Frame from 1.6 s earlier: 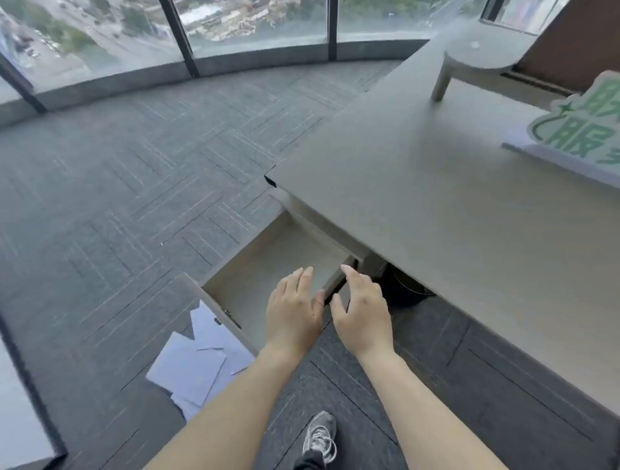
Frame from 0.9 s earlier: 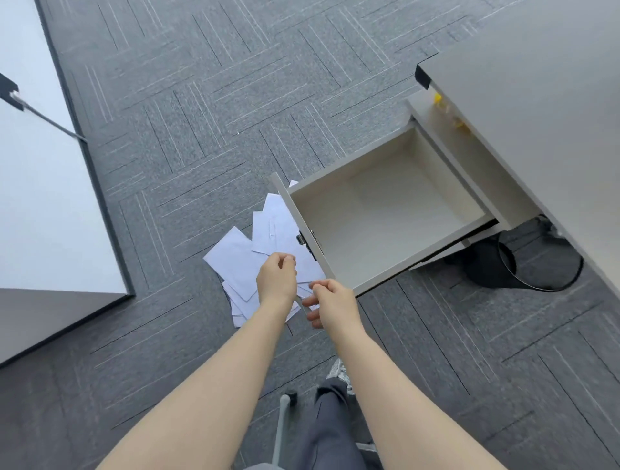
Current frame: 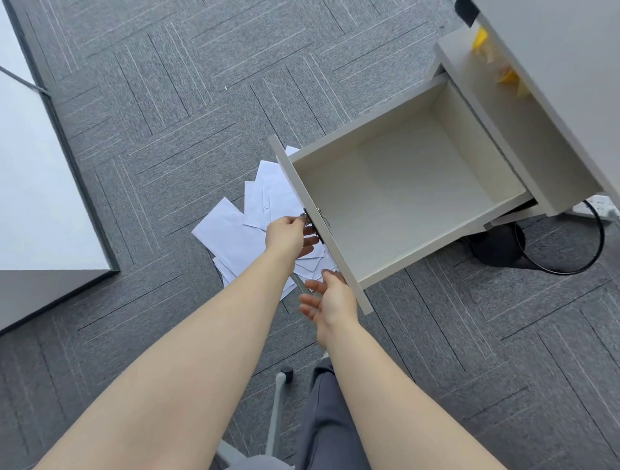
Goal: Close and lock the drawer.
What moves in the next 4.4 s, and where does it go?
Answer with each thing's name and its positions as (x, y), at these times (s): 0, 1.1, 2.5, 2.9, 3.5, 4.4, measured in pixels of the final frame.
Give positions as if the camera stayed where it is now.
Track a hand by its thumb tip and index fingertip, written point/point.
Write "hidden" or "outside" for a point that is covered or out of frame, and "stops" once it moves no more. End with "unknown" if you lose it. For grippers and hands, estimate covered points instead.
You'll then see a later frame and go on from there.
grey cabinet drawer: (392, 194) (434, 166) (454, 152) stops
small drawer key: (304, 218) (404, 163) (472, 127) stops
left hand: (302, 218)/(308, 223) (400, 165)/(400, 173) (462, 134)/(464, 140) (453, 140)/(451, 134) (458, 136)/(444, 139) (423, 142)/(414, 152)
right hand: (324, 275)/(316, 272) (431, 224)/(419, 222) (500, 188)/(485, 186) (493, 188)/(481, 187) (492, 189)/(477, 183) (463, 176)/(450, 172)

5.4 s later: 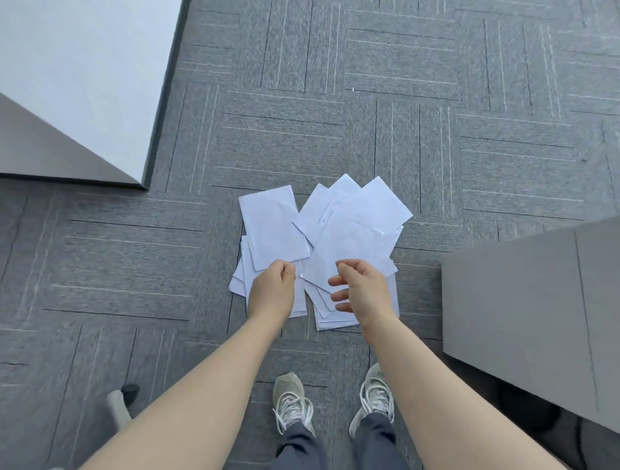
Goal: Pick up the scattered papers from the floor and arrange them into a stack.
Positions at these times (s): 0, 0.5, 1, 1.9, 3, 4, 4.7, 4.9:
white paper sheet: (344, 250) (344, 250) (344, 250) (341, 257) (298, 253) (292, 255) (290, 279) (296, 295)
pair of white paper sheets: (380, 205) (380, 205) (380, 205) (380, 205) (365, 210) (358, 221) (313, 217) (295, 244)
left hand: (288, 263)/(294, 276) (294, 267)/(299, 275) (309, 256)/(305, 252) (317, 251)/(317, 253) (276, 261)/(276, 263) (270, 264)/(272, 264) (269, 271)/(274, 268) (266, 263)/(274, 267)
right hand: (340, 267)/(334, 264) (340, 273)/(338, 271) (352, 263)/(354, 259) (358, 261)/(362, 260) (364, 244)/(372, 239) (359, 253)/(360, 247) (334, 248)/(332, 244) (324, 262)/(321, 259)

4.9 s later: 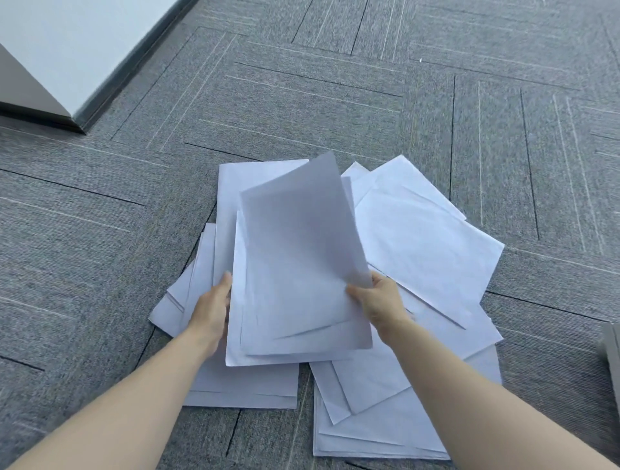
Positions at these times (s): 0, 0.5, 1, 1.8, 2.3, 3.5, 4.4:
pair of white paper sheets: (298, 257) (254, 273) (250, 279) (248, 276) (256, 279) (219, 226) (221, 218)
bunch of white paper sheets: (426, 242) (415, 237) (417, 233) (387, 238) (384, 216) (303, 300) (304, 312)
left hand: (232, 275)/(249, 288) (226, 299)/(224, 291) (222, 302)/(221, 292) (227, 302)/(226, 293) (227, 302)/(227, 294) (251, 294)/(248, 294) (253, 297)/(253, 291)
right hand: (350, 295)/(344, 286) (383, 291)/(387, 261) (418, 270)/(406, 263) (342, 269)/(359, 234) (374, 250)/(366, 245) (332, 290)/(361, 264) (370, 295)/(375, 294)

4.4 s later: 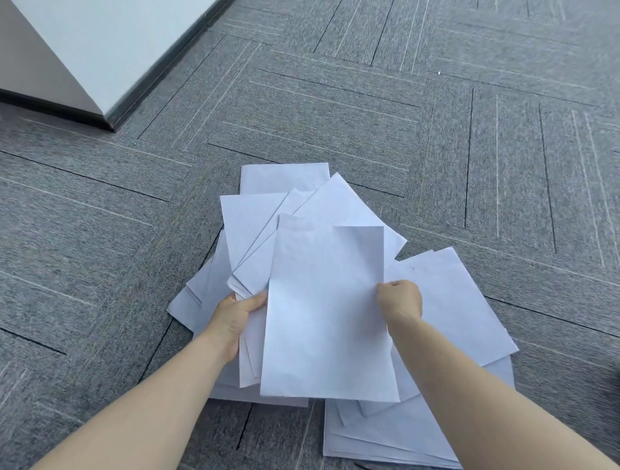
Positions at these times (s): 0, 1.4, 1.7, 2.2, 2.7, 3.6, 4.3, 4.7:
pair of white paper sheets: (244, 215) (248, 227) (241, 237) hidden hidden hidden hidden hidden
bunch of white paper sheets: (327, 305) (340, 307) (332, 313) (330, 332) (271, 313) (286, 322) (286, 322) (300, 317)
bunch of white paper sheets: (455, 315) (455, 315) (455, 315) (455, 315) (415, 346) (428, 352) (436, 361) (453, 393)
left hand: (269, 293)/(270, 288) (268, 281)/(271, 289) (262, 303)/(263, 297) (291, 317)/(286, 306) (230, 303)/(223, 292) (248, 305)/(243, 293) (252, 304)/(248, 289) (267, 302)/(266, 287)
right hand: (384, 298)/(390, 296) (370, 268)/(363, 261) (365, 275)/(363, 267) (356, 288)/(354, 287) (418, 275)/(451, 265) (429, 293)/(468, 291) (448, 306)/(450, 309) (488, 361)/(492, 359)

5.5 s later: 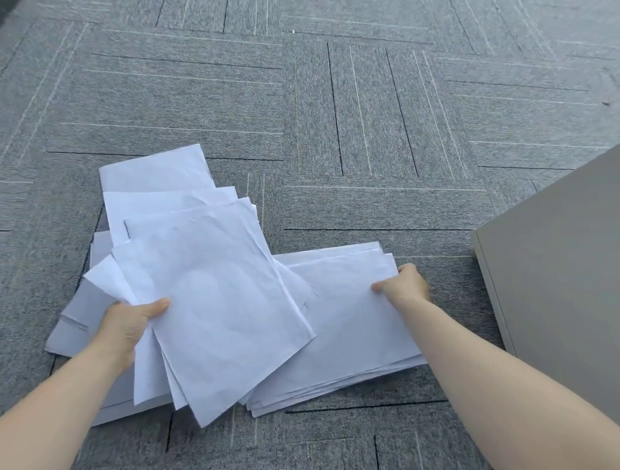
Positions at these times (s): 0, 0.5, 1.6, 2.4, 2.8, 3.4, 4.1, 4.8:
bunch of white paper sheets: (344, 320) (334, 289) (227, 272) (206, 287) (204, 286) (191, 285) hidden hidden
white paper sheet: hidden (336, 373) (336, 373) (341, 331) (336, 319) (341, 195) (221, 275) (157, 305)
left hand: (170, 302)/(164, 288) (164, 305)/(157, 294) (171, 270)/(186, 283) (163, 306)/(158, 301) (163, 305)/(157, 298) (156, 308)/(150, 306) (168, 284)/(172, 299) (122, 322)/(123, 313)
right hand: (376, 286)/(398, 276) (389, 256)/(387, 262) (290, 294)/(289, 280) (356, 281)/(395, 269) (366, 264)/(368, 271) (407, 155)/(404, 162) (297, 264)/(292, 255) (246, 217)/(256, 227)

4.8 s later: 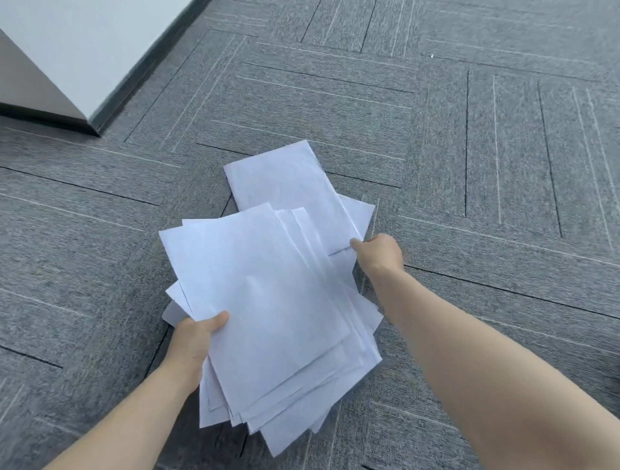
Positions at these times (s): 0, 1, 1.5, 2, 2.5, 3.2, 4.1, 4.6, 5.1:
white paper sheet: (257, 305) (255, 310) (255, 309) (255, 308) (273, 307) (269, 310) hidden hidden hidden
bunch of white paper sheets: (291, 186) (276, 185) (276, 188) (310, 188) (365, 151) (446, 78) (315, 186) (373, 130) (386, 80)
left hand: (228, 313)/(229, 305) (224, 330)/(226, 319) (224, 322)/(224, 311) (224, 323)/(225, 314) (235, 314)/(233, 312) (237, 322)/(243, 318) (258, 320)/(253, 315) (241, 309)/(243, 314) (251, 319)/(246, 318)
right hand: (357, 241)/(366, 254) (332, 232)/(328, 231) (333, 235)/(362, 231) (371, 216)/(371, 233) (433, 160)/(420, 163) (542, 87)/(540, 99) (386, 215)/(374, 215) (458, 145)/(443, 159) (481, 100)/(466, 110)

